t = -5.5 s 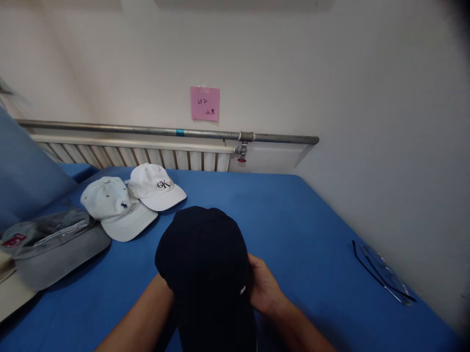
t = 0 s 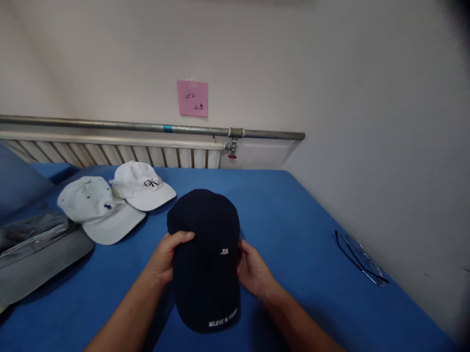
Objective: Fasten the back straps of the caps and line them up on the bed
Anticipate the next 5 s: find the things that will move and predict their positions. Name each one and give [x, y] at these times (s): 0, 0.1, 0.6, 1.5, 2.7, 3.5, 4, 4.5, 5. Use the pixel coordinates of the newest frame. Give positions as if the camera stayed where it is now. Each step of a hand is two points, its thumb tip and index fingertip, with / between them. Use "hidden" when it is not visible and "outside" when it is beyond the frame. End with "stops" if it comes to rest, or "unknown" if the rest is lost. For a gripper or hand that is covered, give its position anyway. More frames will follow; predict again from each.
navy baseball cap: [206, 256] [205, 256] [199, 255] [192, 259] [194, 252] [202, 261] [205, 265] [206, 262] [210, 255]
left hand: [196, 234]/[201, 227] [197, 236]/[200, 227] [190, 230]/[193, 223] [175, 220]/[181, 213] [177, 214]/[183, 209] [180, 220]/[188, 214] [188, 237]/[196, 233] [192, 234]/[200, 231] [196, 228]/[202, 222]
right hand: [231, 241]/[230, 242] [230, 241]/[229, 242] [229, 242]/[224, 240] [223, 253]/[222, 251] [227, 265]/[219, 250] [230, 245]/[226, 243] [230, 246]/[222, 245] [230, 245]/[224, 243] [234, 242]/[230, 243]

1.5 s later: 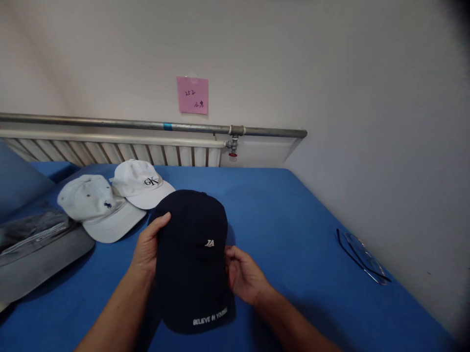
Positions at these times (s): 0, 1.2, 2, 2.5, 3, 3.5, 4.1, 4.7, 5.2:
navy baseball cap: [192, 257] [194, 250] [202, 260] [205, 263] [206, 261] [210, 253] stops
left hand: [175, 218]/[180, 211] [176, 212]/[182, 207] [179, 219]/[187, 213] [187, 236]/[195, 232] [191, 233]/[200, 229] [195, 227]/[202, 220] [195, 222]/[203, 219] stops
right hand: [223, 251]/[222, 250] [226, 264]/[219, 248] [231, 244]/[226, 242] [230, 244]/[222, 243] [230, 243]/[224, 241] [234, 240]/[230, 242] [234, 240]/[230, 239] [237, 239]/[233, 238] [235, 239]/[228, 237]

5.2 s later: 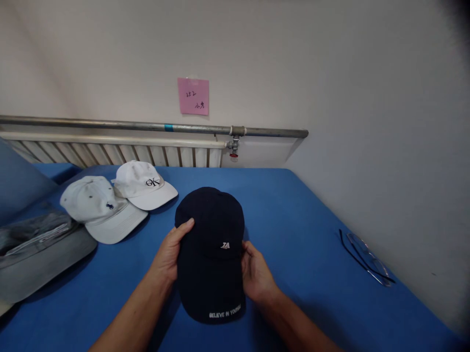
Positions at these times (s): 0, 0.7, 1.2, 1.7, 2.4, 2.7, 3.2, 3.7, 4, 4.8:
navy baseball cap: [211, 252] [211, 252] [213, 252] [213, 252] [211, 253] [210, 253] [211, 253] [211, 253] [212, 254] [218, 262]
left hand: [196, 222]/[203, 219] [195, 221]/[204, 218] [204, 234]/[204, 226] [205, 231]/[204, 226] [198, 224]/[201, 217] [195, 222]/[202, 217] [195, 223]/[201, 217] [194, 223]/[200, 221] [195, 222]/[201, 222] [203, 226]/[209, 227]
right hand: [237, 240]/[230, 238] [237, 240]/[229, 238] [235, 240]/[228, 240] [236, 238]/[230, 238] [236, 239]/[229, 237] [236, 239]/[228, 238] [237, 239]/[230, 237] [241, 235]/[230, 233] [243, 236]/[233, 235] [245, 248]/[229, 248]

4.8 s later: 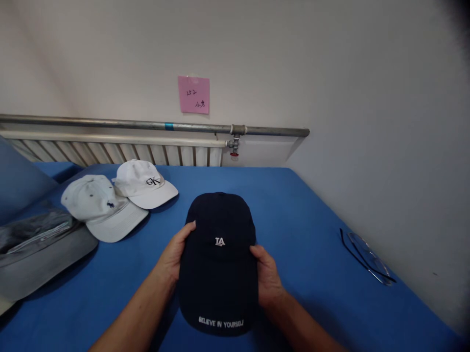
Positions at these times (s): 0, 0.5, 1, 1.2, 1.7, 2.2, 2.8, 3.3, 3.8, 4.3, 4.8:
navy baseball cap: [219, 261] [221, 263] [226, 255] [232, 246] [237, 243] [237, 244] [226, 258] [226, 260] [228, 264] stops
left hand: [203, 225]/[209, 226] [206, 226]/[212, 230] [204, 223]/[213, 224] [209, 224]/[215, 227] [216, 233]/[217, 232] [208, 223]/[212, 231] [203, 226]/[200, 232] [203, 228]/[204, 232] [207, 231]/[204, 236] stops
right hand: [246, 247]/[230, 247] [250, 246]/[232, 247] [252, 239]/[236, 240] [255, 232]/[241, 234] [258, 228]/[246, 229] [256, 237]/[243, 233] [260, 233]/[246, 232] [261, 232]/[251, 230] [264, 231]/[248, 231] [268, 229]/[250, 237] [268, 228]/[243, 229]

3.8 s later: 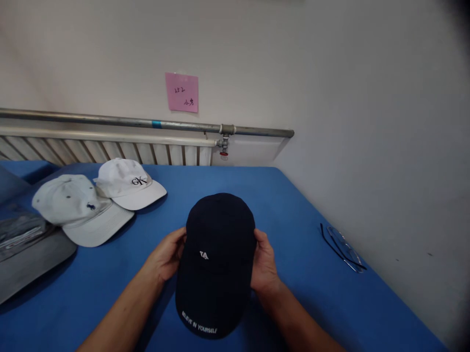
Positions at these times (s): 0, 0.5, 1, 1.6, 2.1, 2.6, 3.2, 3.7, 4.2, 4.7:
navy baseball cap: [217, 262] [217, 264] [218, 265] [213, 256] [204, 236] [201, 239] [200, 252] [199, 253] [197, 258] [198, 258]
left hand: [195, 231]/[193, 235] [196, 230]/[194, 235] [196, 232]/[194, 236] [190, 227]/[189, 229] [178, 218]/[179, 216] [180, 223]/[181, 215] [187, 232]/[187, 221] [183, 230]/[188, 223] [177, 224]/[180, 218] [188, 233]/[191, 227]
right hand: [251, 228]/[236, 229] [254, 226]/[237, 234] [255, 225]/[231, 227] [249, 222]/[232, 225] [233, 226]/[220, 222] [229, 232]/[219, 231] [223, 242]/[224, 240] [225, 243]/[223, 240] [223, 246]/[220, 243] [223, 246]/[219, 243]

